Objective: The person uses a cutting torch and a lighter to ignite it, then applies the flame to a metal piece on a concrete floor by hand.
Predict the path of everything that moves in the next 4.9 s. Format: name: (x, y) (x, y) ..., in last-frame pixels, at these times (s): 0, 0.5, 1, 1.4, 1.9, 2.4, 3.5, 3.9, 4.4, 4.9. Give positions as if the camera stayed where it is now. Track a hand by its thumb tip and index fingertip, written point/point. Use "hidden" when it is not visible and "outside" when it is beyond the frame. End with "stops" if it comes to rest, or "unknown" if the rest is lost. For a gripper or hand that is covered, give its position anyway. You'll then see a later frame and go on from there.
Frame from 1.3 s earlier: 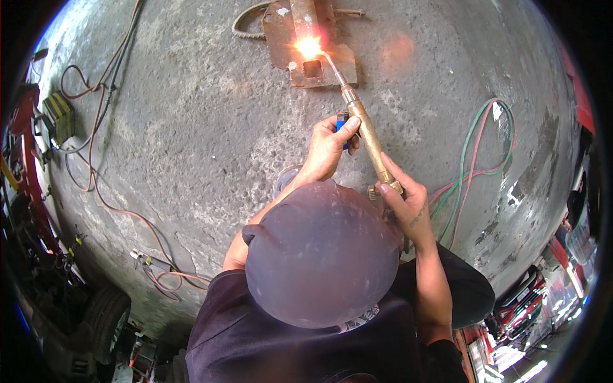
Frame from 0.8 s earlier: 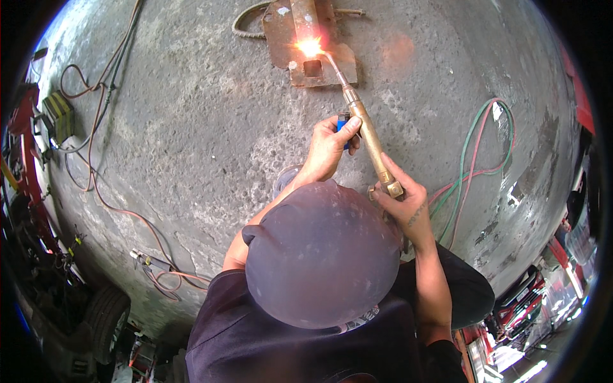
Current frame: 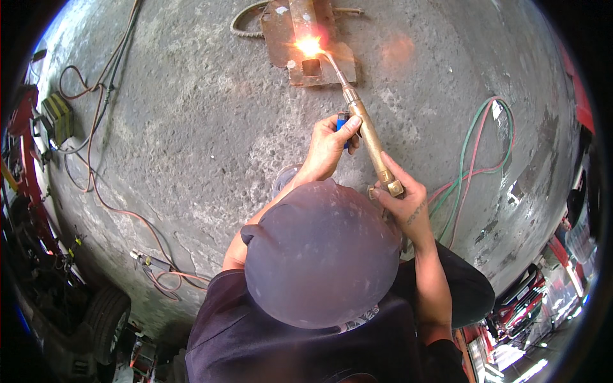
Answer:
right hand: (375, 193)/(383, 154) (376, 192)/(383, 154) (375, 193)/(384, 155) (375, 193)/(384, 155) (384, 188)/(384, 156) stops

